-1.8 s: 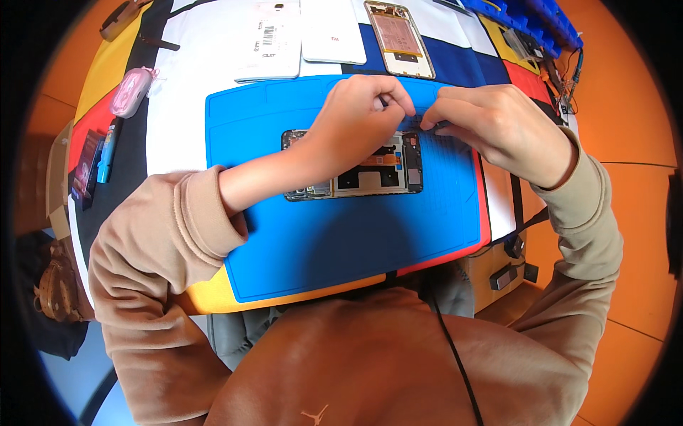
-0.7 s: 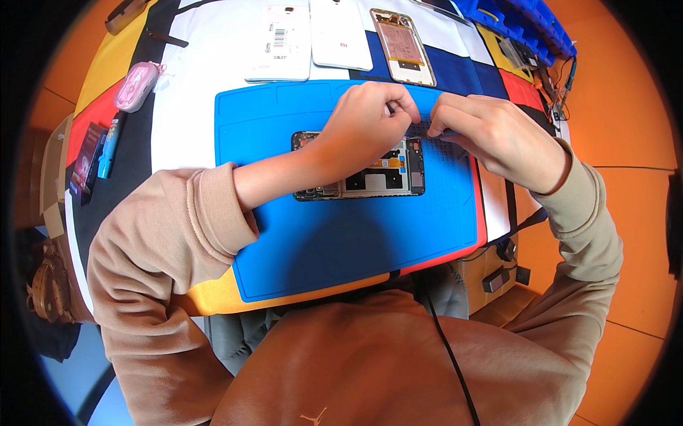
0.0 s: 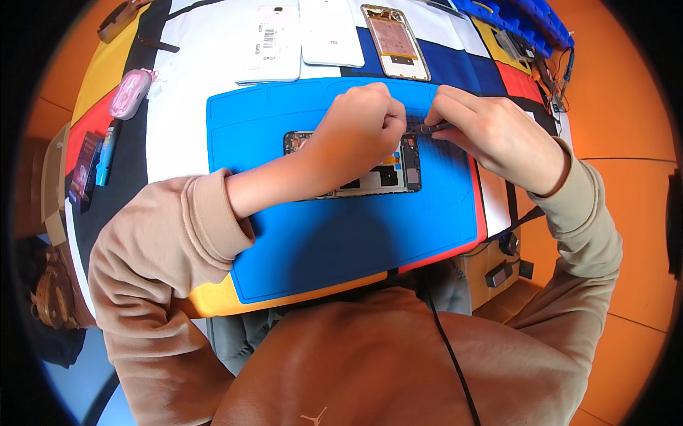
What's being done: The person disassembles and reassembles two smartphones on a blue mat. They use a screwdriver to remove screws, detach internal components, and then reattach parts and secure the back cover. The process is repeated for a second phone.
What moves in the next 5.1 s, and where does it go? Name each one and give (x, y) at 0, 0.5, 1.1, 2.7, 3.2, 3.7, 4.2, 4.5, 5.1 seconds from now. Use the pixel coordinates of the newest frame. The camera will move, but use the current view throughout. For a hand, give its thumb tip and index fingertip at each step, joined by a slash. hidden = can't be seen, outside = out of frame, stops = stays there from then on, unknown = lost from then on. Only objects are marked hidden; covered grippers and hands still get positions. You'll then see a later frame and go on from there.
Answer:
gray precision screwdriver: (431, 128) (430, 124) (422, 110) (430, 62) (430, 41) (425, 37) stops
white battery with yellow edges: (393, 38) (393, 38) (393, 38) (393, 38) (393, 38) (393, 38) (388, 48) (395, 63) (362, 157)
left hand: (394, 115)/(397, 122) (390, 121)/(383, 132) (387, 129)/(382, 134) (370, 137)/(373, 137) (371, 154)/(375, 120) (376, 89)/(378, 24) (389, 62)/(390, 33) (384, 50)/(371, 40) (340, 182)/(351, 129)
right hand: (443, 134)/(445, 120) (435, 134)/(445, 115) (426, 119)/(427, 98) (443, 44)/(451, 77) (442, 36)/(440, 59) (439, 32)/(432, 54) (442, 33)/(436, 50) (440, 35)/(425, 50) (441, 37)/(425, 50)

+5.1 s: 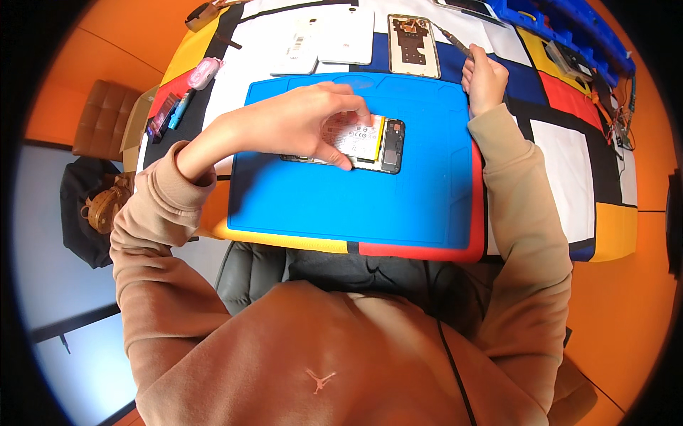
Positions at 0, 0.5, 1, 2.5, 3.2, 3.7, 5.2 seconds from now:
gray precision screwdriver: (457, 43) (456, 45) (456, 46) (464, 43) (460, 42) (463, 43) (479, 38)
rose-gold phone back cover: (413, 46) (413, 46) (413, 46) (361, 105) (355, 141) (359, 141) (422, 39)
left hand: (342, 162)/(360, 119) (345, 162)/(359, 124) (328, 136)/(321, 118) (364, 101)/(378, 76) (346, 171)/(372, 121) (359, 135)/(358, 108) (355, 12)/(325, 13)
right hand: (469, 44)/(458, 59) (468, 43)/(458, 59) (467, 44)/(462, 63) (478, 46)/(466, 61) (474, 43)/(469, 60) (475, 46)/(475, 65) (491, 50)/(481, 69)

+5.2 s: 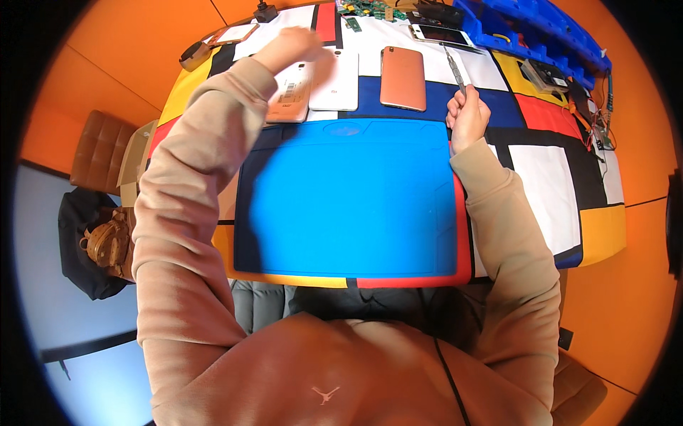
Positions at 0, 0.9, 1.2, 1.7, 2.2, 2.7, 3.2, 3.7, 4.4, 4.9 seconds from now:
white back cover with barcode: (290, 94) (291, 94) (283, 90) (274, 98) (289, 106) (324, 124) (334, 106) (331, 105) (292, 62) (288, 70)
flat gold battery: hidden hidden hidden (278, 139) (300, 144) (341, 166) (358, 145) (364, 110) (295, 81) (283, 72)
white smartphone with black screen: hidden hidden (285, 99) (307, 101) (335, 129) stops
left hand: (340, 53)/(311, 55) (325, 78)/(289, 79) (307, 58)/(282, 72) (290, 58)/(295, 74) (307, 83)/(315, 96) (334, 188)/(333, 92) (357, 151)/(326, 105) (358, 134)/(319, 125) (283, 69)/(267, 69) (269, 65)/(262, 81)

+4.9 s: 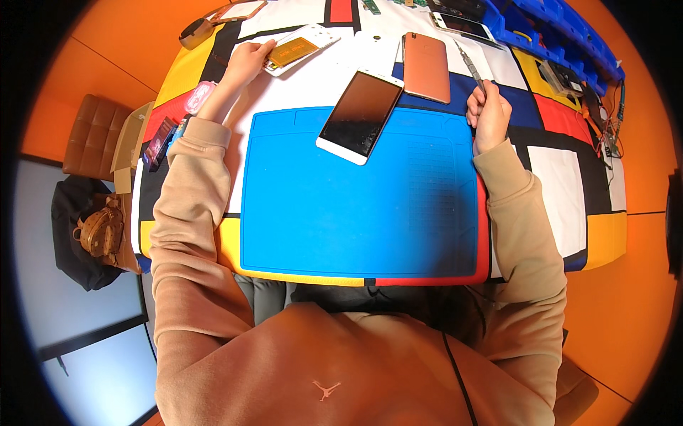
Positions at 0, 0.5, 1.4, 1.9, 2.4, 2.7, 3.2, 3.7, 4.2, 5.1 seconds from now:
white back cover with barcode: (300, 49) (298, 36) (291, 29) (291, 44) (320, 58) (320, 52) stops
flat gold battery: (291, 52) (288, 41) (309, 54) (295, 50) (324, 62) (329, 57) (330, 58) (323, 61) stops
left hand: (277, 43)/(269, 61) (273, 37)/(280, 52) (289, 47)/(286, 44) (276, 42)/(278, 49) (320, 58)/(316, 44) (333, 73)/(339, 63) (328, 73)/(327, 66) (335, 90)/(320, 96) (311, 90)/(305, 90) (364, 84)/(329, 94)

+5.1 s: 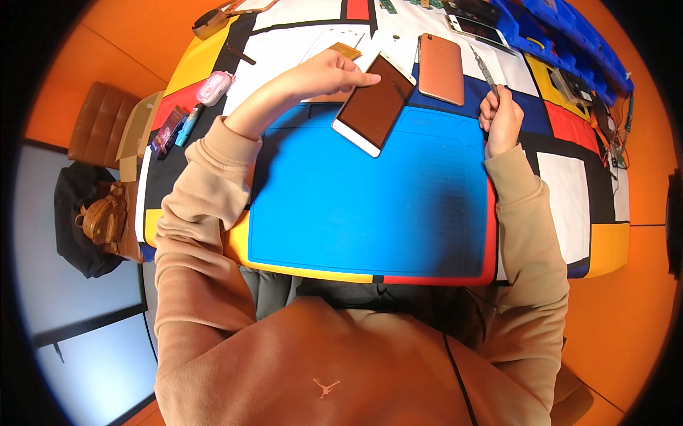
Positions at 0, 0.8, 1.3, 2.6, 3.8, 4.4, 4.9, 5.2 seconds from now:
white smartphone with black screen: (375, 104) (338, 115) (373, 166) (329, 149) (306, 104) (307, 132) (290, 117) (307, 103)
left hand: (380, 82)/(344, 89) (343, 79)/(326, 89) (377, 211)/(393, 129) (312, 180)/(348, 110) (269, 97)/(327, 84) (306, 162)/(323, 87) (308, 148)/(317, 94) (331, 142)/(330, 86)
right hand: (500, 82)/(491, 104) (499, 81)/(491, 104) (499, 81)/(490, 104) (485, 79)/(474, 96) (489, 82)/(482, 103) (492, 83)/(486, 104) stops

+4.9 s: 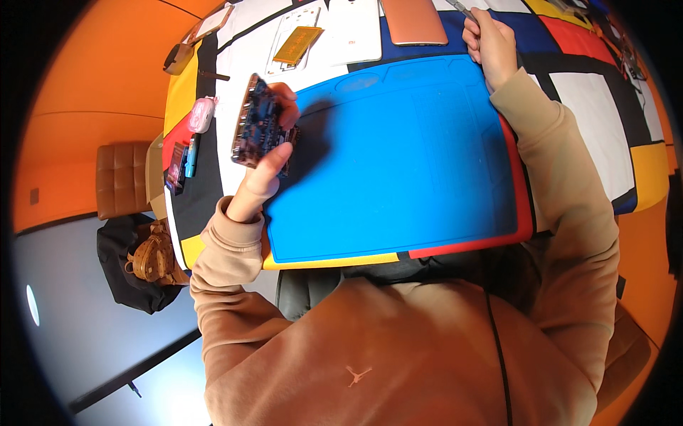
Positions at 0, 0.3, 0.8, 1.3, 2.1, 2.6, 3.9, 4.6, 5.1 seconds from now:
gray precision screwdriver: (462, 9) (463, 8) (462, 6) (460, 1) (462, 3) (461, 1) (370, 128) (373, 124) (325, 90)
white smartphone with black screen: (259, 122) (277, 100) (350, 134) (353, 142) (353, 128) (337, 114) (309, 108) (318, 111) (292, 106)
left hand: (287, 145)/(283, 88) (314, 129)/(297, 74) (335, 156)/(356, 113) (329, 158)/(361, 119) (327, 158)/(358, 115) (314, 146)/(331, 98) (328, 118)/(337, 91) (331, 115)/(337, 100) (286, 93)/(315, 88)
right hand: (473, 11)/(477, 35) (474, 11)/(478, 35) (476, 10)/(480, 35) (479, 10)/(483, 34) (479, 6)/(482, 32) (478, 7)/(482, 33) (374, 137)/(382, 139) (374, 141)/(388, 143) (380, 155)/(370, 150)

